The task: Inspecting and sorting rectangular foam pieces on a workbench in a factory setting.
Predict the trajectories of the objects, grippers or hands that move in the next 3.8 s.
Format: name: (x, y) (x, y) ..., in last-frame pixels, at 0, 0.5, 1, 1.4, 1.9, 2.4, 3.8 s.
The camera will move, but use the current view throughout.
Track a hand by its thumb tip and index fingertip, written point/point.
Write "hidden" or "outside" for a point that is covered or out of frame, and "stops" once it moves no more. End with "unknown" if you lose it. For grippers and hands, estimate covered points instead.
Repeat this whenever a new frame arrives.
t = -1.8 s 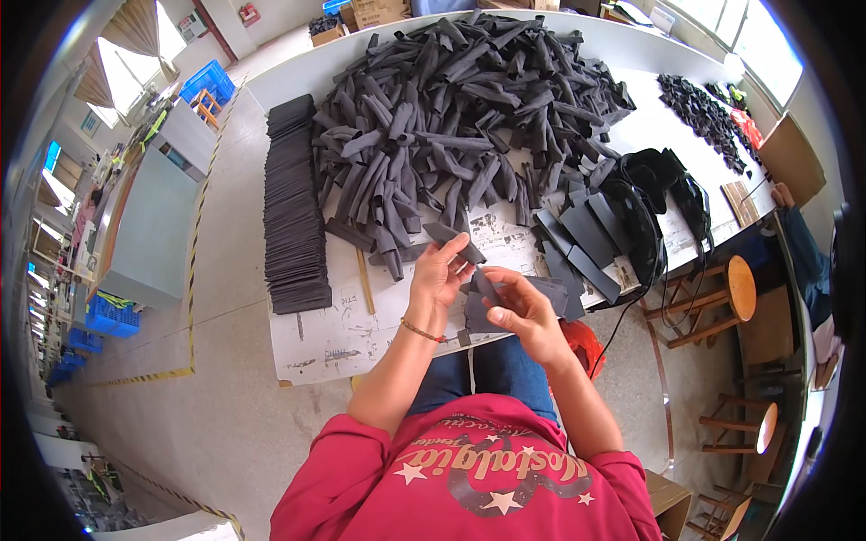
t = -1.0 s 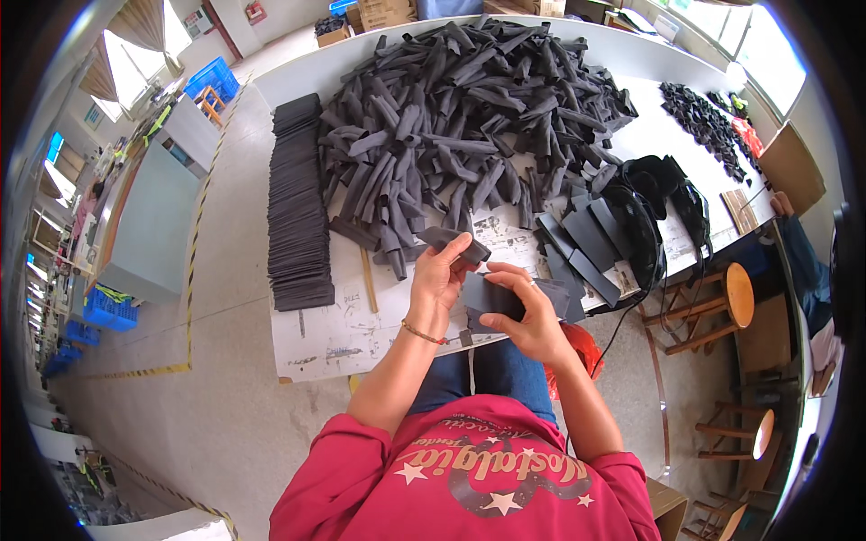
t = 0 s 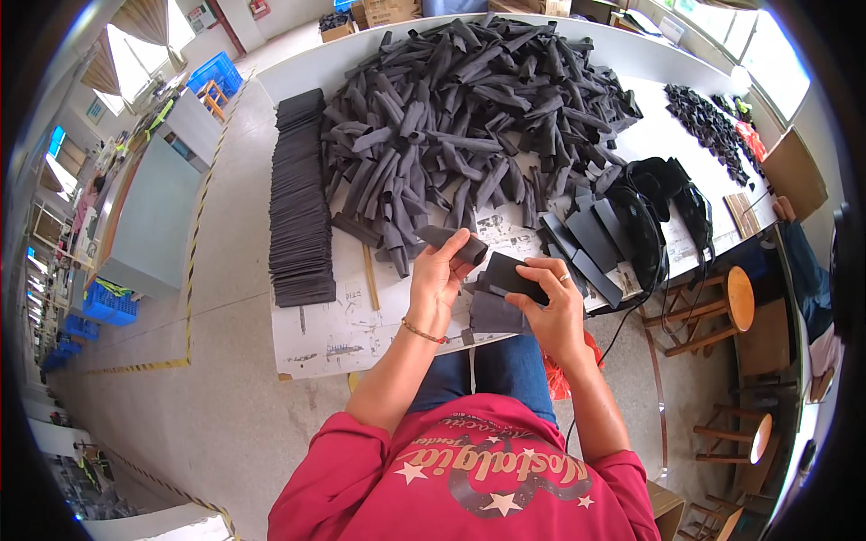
gray fabric sleeve: (453, 243) (459, 244) (456, 241) (435, 246) (442, 254) (436, 254) (447, 251)
black rectangular foam strip: (516, 277) (512, 275) (505, 262) (497, 275) (496, 274) (496, 278) (491, 274)
left hand: (462, 230)/(462, 234) (471, 233)/(470, 235) (485, 239)/(476, 238) (489, 241)/(492, 237) (479, 243)/(501, 250) (475, 244)/(489, 250) (452, 234)/(473, 228)
right hand: (514, 298)/(522, 269) (515, 289)/(517, 269) (523, 278)/(521, 263) (495, 284)/(505, 263) (496, 295)/(502, 278) (505, 299)/(510, 288) (509, 290)/(514, 285)

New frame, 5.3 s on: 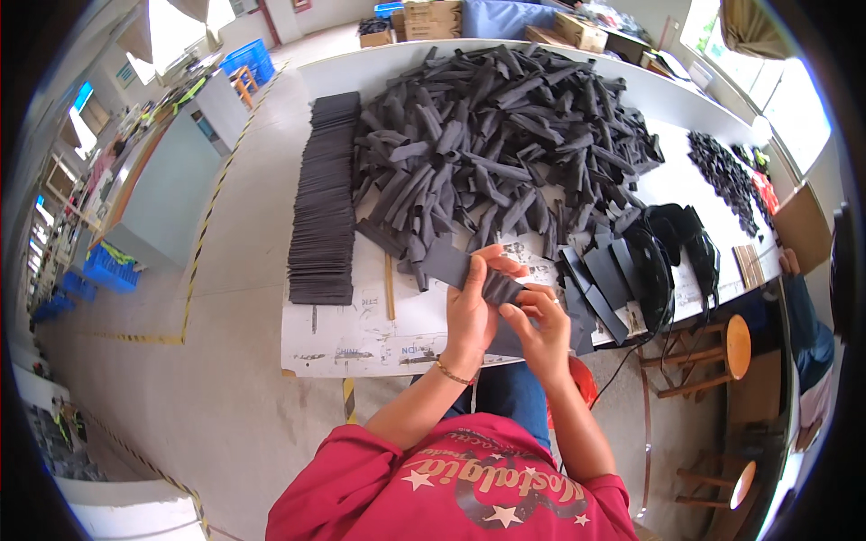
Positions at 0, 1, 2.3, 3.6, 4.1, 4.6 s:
gray fabric sleeve: (471, 273) (511, 295) (534, 314) stops
left hand: (472, 259)/(496, 249) (453, 269)/(467, 272) (477, 225)/(471, 222) (490, 249)/(489, 248) (487, 263)/(486, 259) (493, 266)/(497, 258)
right hand: (507, 309)/(515, 302) (531, 324)/(537, 315) (601, 326)/(603, 325) (549, 289)/(558, 289) (527, 297)/(534, 296) (534, 292)/(538, 296)

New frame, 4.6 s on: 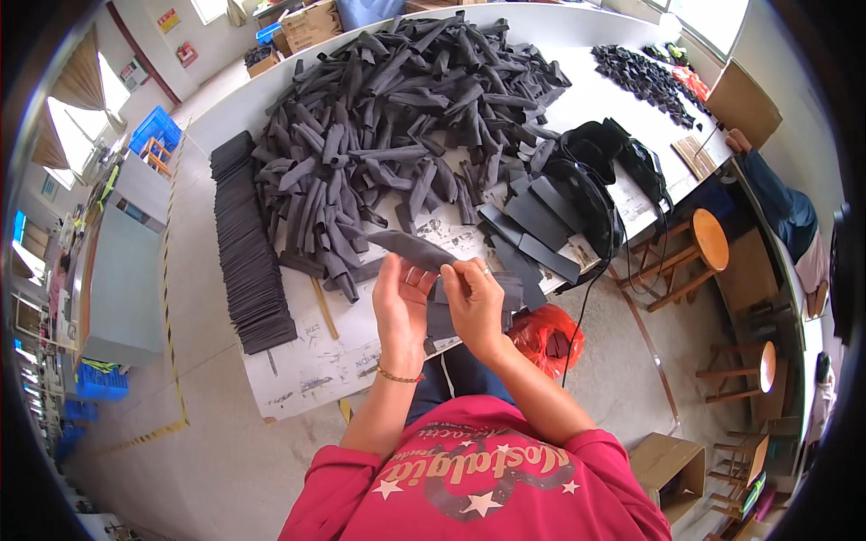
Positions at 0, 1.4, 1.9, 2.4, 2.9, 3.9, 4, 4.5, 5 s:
gray fabric sleeve: (413, 250) (389, 263) (391, 259) (397, 262) (396, 266) (364, 280) (353, 281) (352, 283) (364, 281)
black rectangular foam strip: hidden (538, 192) (466, 283) (455, 278) (454, 276) (432, 298) (426, 294) stops
left hand: (396, 258)/(400, 248) (383, 261)/(383, 254) (385, 259)/(390, 250) (394, 263)/(400, 254) (398, 264)/(408, 258) (412, 266)/(426, 257) (396, 265)/(410, 258) (394, 267)/(409, 254) (406, 270)/(421, 256)
right hand: (447, 269)/(453, 271) (529, 218)/(538, 211) (471, 310)/(483, 288) (467, 294)/(463, 270) (470, 288)/(466, 268) (429, 310)/(435, 281) (437, 312)/(440, 288) (441, 313)/(442, 289) (434, 308)/(432, 294)

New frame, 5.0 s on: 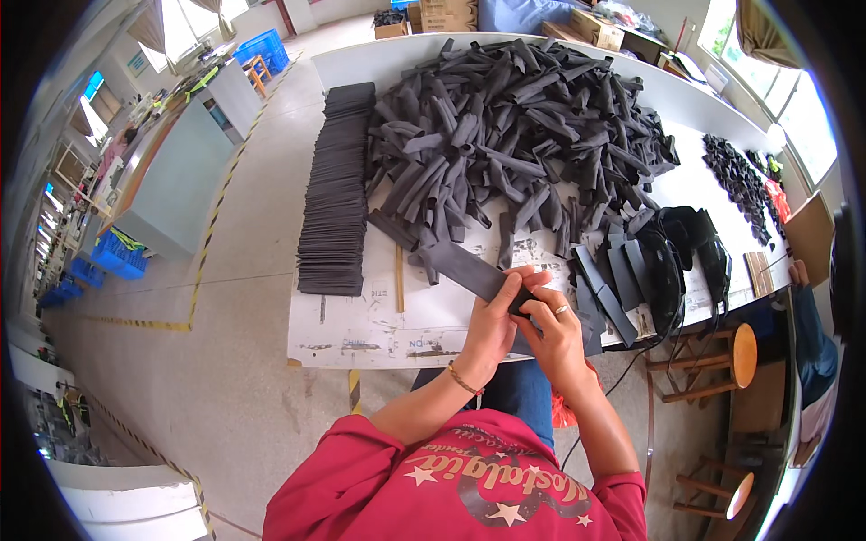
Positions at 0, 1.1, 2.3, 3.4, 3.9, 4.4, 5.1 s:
gray fabric sleeve: (468, 270) (472, 278) (488, 289) (513, 283) (510, 291) (549, 294) (549, 323)
left hand: (513, 276)/(529, 270) (495, 269)/(517, 260) (462, 261)/(471, 253) (472, 272)/(476, 272) (469, 271)/(477, 274) (504, 282)/(506, 287) (503, 241)/(490, 244)
right hand: (520, 321)/(528, 307) (527, 321)/(529, 313) (531, 312)/(538, 296) (565, 309)/(562, 296) (555, 310)/(547, 308) (589, 310)/(587, 303) (610, 316)/(614, 314)

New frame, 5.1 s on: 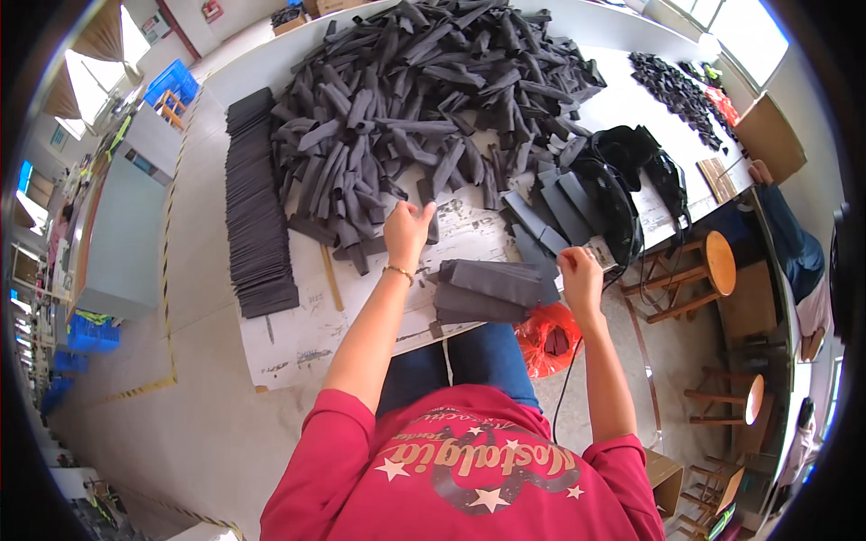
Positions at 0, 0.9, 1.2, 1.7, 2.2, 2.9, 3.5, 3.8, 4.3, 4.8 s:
gray fabric sleeve: (428, 207) (400, 216) (410, 216) (421, 208) (557, 197) (559, 186) (429, 167) (397, 192) (443, 191) (396, 219)
black rectangular foam strip: hidden hidden hidden hidden (561, 236) (579, 239) (500, 195) (473, 206) (480, 242) (489, 269)
left hand: (429, 208)/(416, 215) (392, 219)/(400, 220) (413, 225)/(415, 223) (426, 225)/(429, 220) (553, 225)/(545, 208) (556, 219)/(555, 213) (452, 200)/(446, 199) (426, 221)/(423, 220) (459, 236)/(457, 236) (387, 215)/(413, 213)
right hand: (561, 259)/(565, 256) (554, 261)/(557, 255) (556, 256)/(560, 254) (584, 238)/(587, 236) (579, 241)/(581, 239) (627, 223)/(627, 222) (575, 238)/(574, 231) (540, 251)/(545, 246) (497, 259)/(500, 244) (488, 287)/(497, 262)

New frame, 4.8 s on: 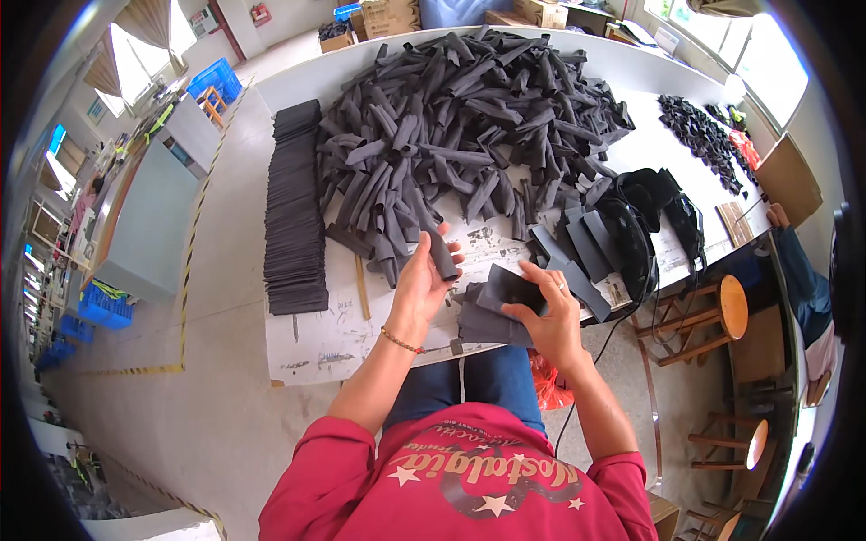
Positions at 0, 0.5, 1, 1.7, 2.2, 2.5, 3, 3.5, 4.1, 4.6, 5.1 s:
gray fabric sleeve: (432, 238) (439, 251) (436, 261) (438, 259) (448, 263) (450, 265) (444, 265) (430, 262) (402, 253) (397, 247) (397, 261)
black rectangular foam strip: (513, 291) (479, 310) (483, 308) (501, 299) (496, 289) (495, 288) (499, 287) (495, 295) (478, 282) (472, 279) (466, 296)
left hand: (424, 233)/(447, 234) (439, 252)/(449, 233) (449, 260)/(451, 252) (444, 266)/(440, 245) (446, 260)/(450, 246) (449, 260)/(451, 248) (459, 271)/(452, 251) (472, 261)/(488, 260) (446, 245)/(463, 239) (434, 241)/(456, 234) (439, 256)/(458, 254)
right hand: (511, 307)/(521, 285) (470, 333)/(477, 294) (489, 326)/(486, 292) (502, 318)/(506, 287) (509, 305)/(509, 285) (511, 302)/(509, 285) (506, 304)/(505, 280) (496, 305)/(500, 273) (486, 288)/(492, 268) (474, 299)/(485, 284) (469, 304)/(467, 284)

